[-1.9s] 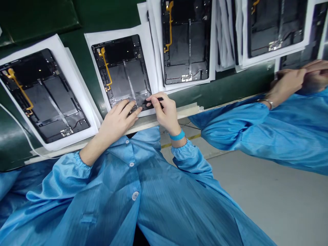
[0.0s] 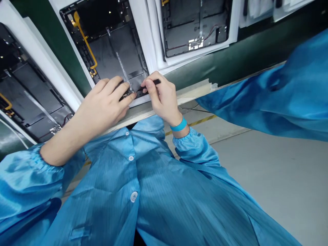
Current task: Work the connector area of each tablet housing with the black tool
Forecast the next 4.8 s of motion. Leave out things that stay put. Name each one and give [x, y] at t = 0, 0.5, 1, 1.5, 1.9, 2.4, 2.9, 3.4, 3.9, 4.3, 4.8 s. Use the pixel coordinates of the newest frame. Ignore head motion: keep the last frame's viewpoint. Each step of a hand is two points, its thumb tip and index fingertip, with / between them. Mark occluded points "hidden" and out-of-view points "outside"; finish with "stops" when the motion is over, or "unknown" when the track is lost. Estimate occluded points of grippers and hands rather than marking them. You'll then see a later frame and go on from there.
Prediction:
black pry tool: [151, 84] [148, 86] [149, 75] [154, 70] [160, 70] [158, 71] [157, 72] [159, 71] [156, 74] [155, 74] [154, 78]
left hand: [128, 105]/[138, 98] [128, 104]/[138, 98] [127, 102]/[138, 95] [127, 103]/[139, 94] [133, 97]/[142, 88] [135, 91]/[139, 91] [132, 87]/[139, 86] [131, 86]/[140, 82] [133, 87]/[141, 83] [133, 92]/[144, 88] [134, 95]/[140, 90]
right hand: [147, 82]/[141, 90] [144, 83]/[139, 91] [145, 70]/[140, 84] [151, 64]/[145, 78] [156, 67]/[148, 78] [159, 64]/[148, 80] [157, 66]/[145, 81] [154, 65]/[146, 80] [153, 68]/[145, 83] [150, 68]/[143, 82] [152, 73]/[142, 83]

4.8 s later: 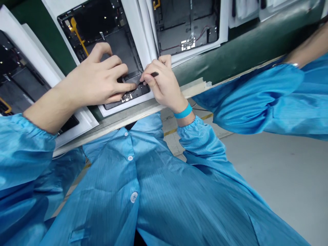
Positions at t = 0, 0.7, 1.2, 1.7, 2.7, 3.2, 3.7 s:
black pry tool: [149, 78] [168, 82] [153, 126] [145, 125] [90, 118] [91, 116] [78, 100]
black tablet housing on white sheet: [104, 52] [104, 52] [105, 62] [4, 126] [6, 114] [12, 107] [20, 107]
left hand: [131, 95]/[136, 91] [111, 43]/[111, 26] [87, 28]/[74, 19] outside [9, 126]/[25, 131] [8, 129]/[26, 129] [26, 131]/[28, 142]
right hand: [146, 73]/[138, 84] [167, 74]/[151, 86] [159, 116]/[148, 124] [149, 116]/[144, 125] [69, 114]/[74, 115] [73, 116]/[77, 117] [54, 100]/[66, 104]

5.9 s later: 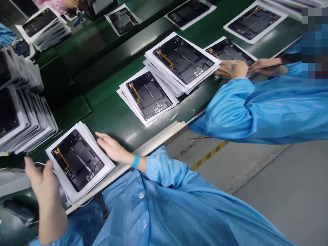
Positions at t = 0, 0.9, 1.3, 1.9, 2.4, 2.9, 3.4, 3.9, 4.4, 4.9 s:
black pry tool: hidden [164, 138] [159, 126] [151, 134] [142, 134] [139, 138] [136, 138] [138, 140] [139, 141] [138, 144]
black tablet housing on white sheet: [149, 95] [144, 103] [133, 108] [117, 140] [115, 136] [117, 133] stops
left hand: [59, 155]/[27, 139] [129, 106]/[128, 109] [115, 106]/[117, 107] [99, 121]/[103, 123] [115, 147]/[111, 145] [128, 156]/[128, 157] [133, 158]/[135, 149] [133, 156]/[135, 147] [128, 157]/[133, 149] [126, 155]/[133, 152]
right hand: [93, 139]/[90, 139] [165, 127]/[160, 134] [156, 119]/[152, 119] [150, 127]/[150, 135] [140, 130]/[139, 137] [134, 136]/[136, 140] [131, 137]/[135, 141] [133, 139]/[136, 142] [135, 141]/[137, 145] [134, 144]/[135, 148]

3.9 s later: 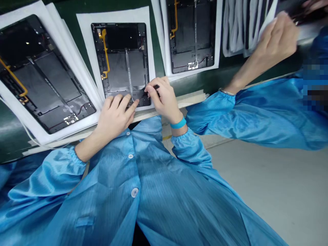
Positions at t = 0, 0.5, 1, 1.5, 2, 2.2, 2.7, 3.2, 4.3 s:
black pry tool: [151, 90] [154, 94] [148, 97] [148, 98] [149, 98] [149, 96] [143, 96] [143, 101] [150, 95]
left hand: [132, 111]/[138, 100] [127, 110]/[135, 102] [125, 107]/[134, 107] [132, 107]/[134, 103] [132, 106]/[135, 104] [131, 106]/[133, 104] [129, 108]/[133, 104] [120, 112]/[130, 108] [128, 105]/[135, 104]
right hand: [148, 87]/[144, 94] [151, 90]/[144, 99] [146, 95]/[141, 101] [146, 94]/[141, 101] [147, 95]/[141, 101] [148, 94]/[142, 100] [144, 96]/[140, 103] [133, 101]/[134, 107] [147, 93]/[141, 100]

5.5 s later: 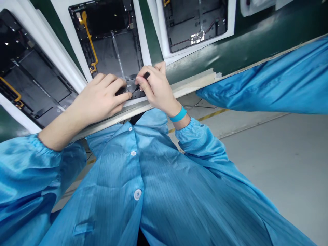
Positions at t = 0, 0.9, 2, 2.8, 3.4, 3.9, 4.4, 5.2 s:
black pry tool: [141, 81] [153, 75] [145, 119] [127, 109] [112, 100] [152, 94] [192, 87] [212, 53]
black tablet housing on white sheet: [107, 49] [107, 49] [112, 62] outside [8, 95] [22, 86] stops
black tablet housing on white sheet: [196, 19] [196, 19] [196, 19] [196, 19] [196, 19] [196, 19] [196, 19] outside
left hand: [123, 101]/[134, 96] [129, 95]/[138, 91] [75, 10]/[74, 17] unknown
right hand: [137, 76]/[135, 86] [149, 69]/[144, 83] [149, 103]/[134, 103] [101, 82]/[106, 94] [90, 103]/[97, 107] [88, 133]/[78, 114] [191, 69]/[174, 81] [192, 43]/[200, 63]

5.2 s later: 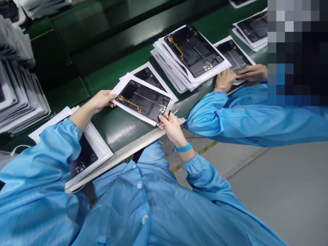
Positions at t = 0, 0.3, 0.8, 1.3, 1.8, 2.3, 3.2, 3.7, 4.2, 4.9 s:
black pry tool: [168, 116] [146, 137] [137, 150] [140, 119] [142, 118] [138, 125] stops
black tablet housing on white sheet: [143, 100] [125, 118] [118, 117] stops
left hand: [118, 98]/[117, 99] [100, 111]/[99, 112] [97, 104]/[99, 97] [134, 139]/[135, 132] [134, 136]/[135, 130] [133, 139]/[134, 133] [133, 141]/[137, 132] [132, 142]/[136, 133] [132, 139]/[136, 135] [130, 137]/[131, 135]
right hand: [155, 115]/[166, 119] [134, 136]/[144, 139] [128, 139]/[133, 150] [136, 117]/[139, 121] [139, 116]/[140, 121] [134, 122]/[136, 127] [136, 123]/[137, 129] [135, 124]/[137, 130] stops

